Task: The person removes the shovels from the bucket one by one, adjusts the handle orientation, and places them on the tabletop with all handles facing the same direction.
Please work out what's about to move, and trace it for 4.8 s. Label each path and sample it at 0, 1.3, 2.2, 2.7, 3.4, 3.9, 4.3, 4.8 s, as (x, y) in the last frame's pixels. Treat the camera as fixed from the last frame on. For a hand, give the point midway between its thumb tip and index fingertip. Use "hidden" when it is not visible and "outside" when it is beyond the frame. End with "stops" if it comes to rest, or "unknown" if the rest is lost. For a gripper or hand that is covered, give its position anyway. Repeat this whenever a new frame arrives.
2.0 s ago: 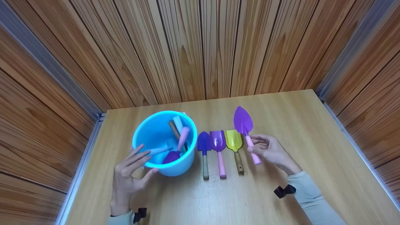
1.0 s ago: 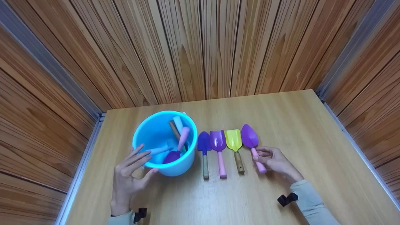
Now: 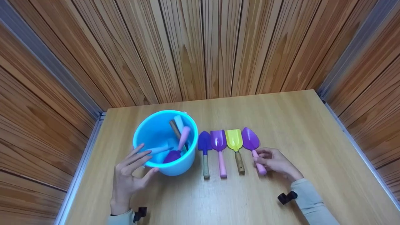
square purple shovel with pink handle: (180, 149) (180, 149) (180, 149) (180, 149) (175, 153) (172, 153) (172, 153) (174, 145)
right hand: (257, 156) (254, 149) (206, 133) (184, 141) (176, 143) (180, 144) (178, 144) (173, 136)

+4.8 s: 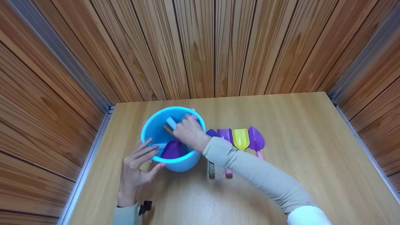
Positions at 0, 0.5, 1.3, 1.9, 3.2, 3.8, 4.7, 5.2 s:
square purple shovel with pink handle: (181, 141) (185, 133) (204, 118) (229, 122) (275, 144) (277, 149) stops
right hand: (180, 133) (195, 128) (217, 123) (237, 134) (279, 151) (281, 156) (280, 158) (275, 145)

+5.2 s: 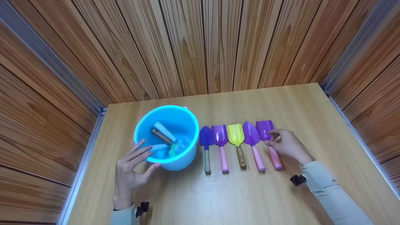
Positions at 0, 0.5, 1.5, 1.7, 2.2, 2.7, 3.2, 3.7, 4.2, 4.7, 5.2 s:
light blue plastic shovel: (173, 139) (173, 139) (173, 139) (173, 139) (160, 126) (176, 117) (183, 119) (187, 118) (180, 129) (196, 122) (218, 112)
right hand: (269, 139) (238, 122) (174, 132) (168, 137) (166, 143) (178, 141) (187, 138) (187, 131) (191, 125) (212, 119) (234, 114)

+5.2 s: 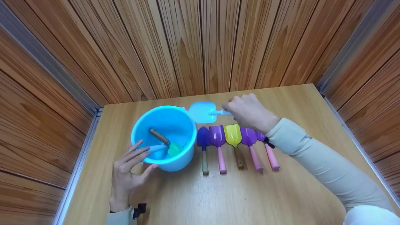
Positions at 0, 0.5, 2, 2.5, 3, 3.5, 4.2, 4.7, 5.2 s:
light blue plastic shovel: (216, 113) (238, 114) (284, 133) (286, 137) (283, 137) (284, 138) (273, 137) stops
right hand: (232, 115) (251, 122) (288, 143) (289, 146) (288, 147) (287, 148) (282, 135) (236, 117) (183, 125)

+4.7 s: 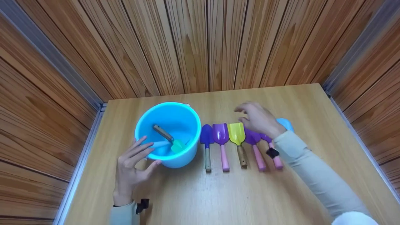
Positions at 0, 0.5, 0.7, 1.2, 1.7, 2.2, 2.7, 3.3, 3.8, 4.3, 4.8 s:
green shovel with wooden handle: (173, 140) (173, 140) (173, 140) (157, 128) (170, 120) (182, 118) (184, 119) (182, 128) (191, 117) (216, 107) hidden
right hand: (240, 116) (187, 122) (175, 132) (163, 144) (176, 142) (186, 137) (187, 128) (191, 122) (201, 114) (230, 108) unknown

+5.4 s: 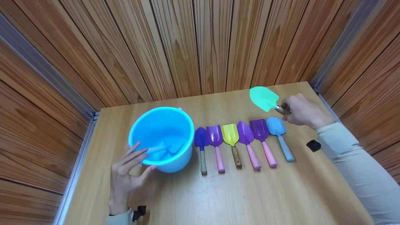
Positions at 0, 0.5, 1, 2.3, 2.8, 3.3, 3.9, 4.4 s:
green shovel with wooden handle: (276, 108) (292, 117) (297, 129) (298, 136) stops
right hand: (284, 116) (295, 127) (299, 138) (301, 143) (302, 139) (268, 116) (205, 112) (174, 126)

